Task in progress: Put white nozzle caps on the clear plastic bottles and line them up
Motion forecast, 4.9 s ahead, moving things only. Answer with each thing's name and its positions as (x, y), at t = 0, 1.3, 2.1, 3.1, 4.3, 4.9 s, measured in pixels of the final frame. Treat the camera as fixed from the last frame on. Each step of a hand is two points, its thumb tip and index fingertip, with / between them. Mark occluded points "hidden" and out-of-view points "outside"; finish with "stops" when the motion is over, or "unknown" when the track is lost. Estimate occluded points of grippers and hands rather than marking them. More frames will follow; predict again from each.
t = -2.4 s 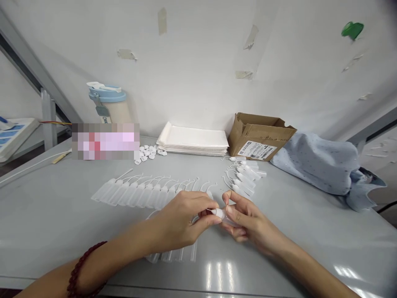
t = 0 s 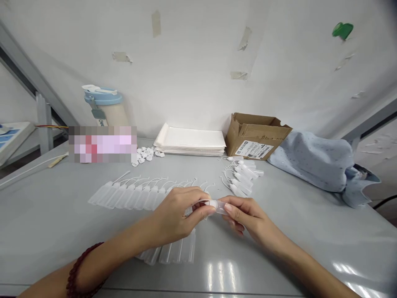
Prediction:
clear plastic bottle with thin spout: (220, 207) (236, 197) (236, 197) hidden hidden hidden
clear plastic bottle with thin spout: hidden (208, 203) (208, 205) (224, 200) (220, 215) (221, 216)
white nozzle cap: (213, 204) (229, 190) (229, 190) hidden hidden hidden
white nozzle cap: hidden hidden (152, 154) (202, 193) (209, 206) (211, 209)
left hand: (212, 207)/(212, 209) (139, 163)/(138, 165) (156, 157)/(157, 157) (207, 196)/(206, 191) (212, 209)/(216, 209) (213, 211)/(223, 208)
right hand: (222, 204)/(212, 214) (243, 175)/(249, 181) (213, 219)/(203, 192) (228, 213)/(225, 195) (226, 225)/(218, 212) (217, 207)/(220, 210)

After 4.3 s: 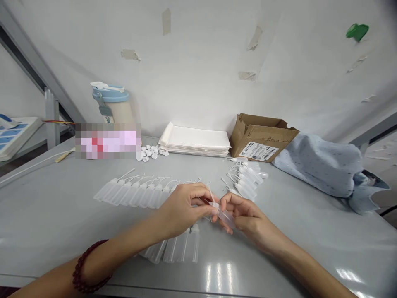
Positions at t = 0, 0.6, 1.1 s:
white nozzle cap: (215, 206) (217, 209) (219, 214)
left hand: (218, 210)/(221, 210) (219, 211)/(229, 209) (221, 217)/(223, 207)
right hand: (231, 226)/(224, 213) (224, 208)/(226, 211) (224, 211)/(228, 212)

